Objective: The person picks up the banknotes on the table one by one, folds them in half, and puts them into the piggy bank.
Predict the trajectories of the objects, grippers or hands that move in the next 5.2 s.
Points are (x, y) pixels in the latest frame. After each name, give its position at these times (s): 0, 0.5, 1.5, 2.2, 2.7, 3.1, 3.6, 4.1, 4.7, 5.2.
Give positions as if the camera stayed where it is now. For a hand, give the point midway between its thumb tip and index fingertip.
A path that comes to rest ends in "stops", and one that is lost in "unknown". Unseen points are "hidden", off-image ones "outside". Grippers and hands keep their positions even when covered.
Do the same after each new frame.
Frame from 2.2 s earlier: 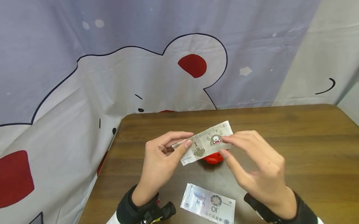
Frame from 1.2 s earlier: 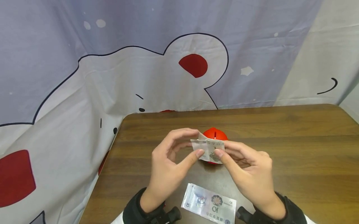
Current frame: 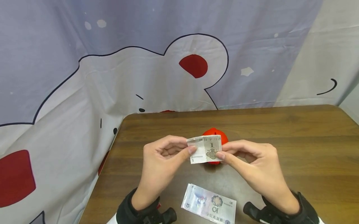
beige 1-yuan banknote: (205, 149) (205, 153) (211, 163) (207, 154) (201, 148) (211, 161) (211, 161) (208, 160) (208, 157) (230, 130)
left hand: (191, 146) (197, 153) (203, 160) (199, 154) (201, 154) (207, 159) (207, 159) (205, 156) (205, 154) (202, 142)
right hand: (217, 152) (212, 147) (214, 155) (210, 159) (202, 156) (211, 152) (211, 156) (208, 158) (206, 163) (221, 133)

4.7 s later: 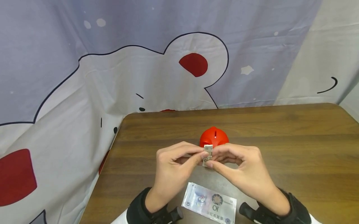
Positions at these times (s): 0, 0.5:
beige 1-yuan banknote: (208, 156) (230, 128)
left hand: (205, 153) (202, 141)
right hand: (206, 161) (221, 131)

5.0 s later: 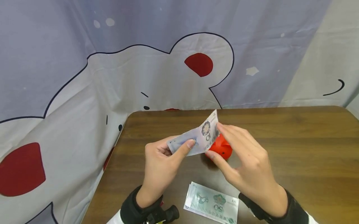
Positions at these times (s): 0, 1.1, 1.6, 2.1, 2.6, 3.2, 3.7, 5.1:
blue-purple 10-yuan banknote: (197, 138) (208, 155) (204, 154) (203, 150) (200, 143) (205, 154) (209, 156) (201, 149)
left hand: (193, 140) (198, 150) (193, 148) (191, 146) (187, 146) (199, 153) (202, 153) (194, 150)
right hand: (210, 140) (220, 143) (216, 153) (215, 156) (216, 141) (206, 151) (210, 154) (206, 153)

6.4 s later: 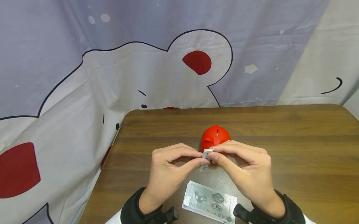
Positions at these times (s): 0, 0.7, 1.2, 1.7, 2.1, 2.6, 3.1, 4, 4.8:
blue-purple 10-yuan banknote: (206, 159) (204, 156) (202, 154) (204, 153) (220, 141) (222, 127) (214, 128) hidden hidden
left hand: (204, 159) (201, 158) (197, 153) (201, 154) (208, 145) (211, 140) (211, 141) (211, 141) (202, 193)
right hand: (207, 154) (204, 155) (201, 158) (203, 161) (216, 143) (218, 126) (213, 129) (217, 136) (214, 192)

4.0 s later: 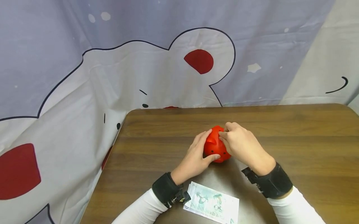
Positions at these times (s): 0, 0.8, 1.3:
left hand: (213, 142) (204, 195) (199, 196)
right hand: (220, 136) (216, 193) (220, 198)

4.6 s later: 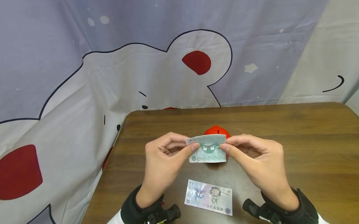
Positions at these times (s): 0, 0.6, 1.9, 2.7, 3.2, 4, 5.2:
green 50-yuan banknote: (207, 149) (201, 139) (211, 157) (211, 155) (207, 151) (202, 141) (213, 162)
left hand: (194, 144) (190, 138) (205, 154) (203, 153) (199, 150) (197, 146) (210, 161)
right hand: (222, 144) (218, 142) (214, 151) (216, 153) (212, 154) (209, 149) (214, 154)

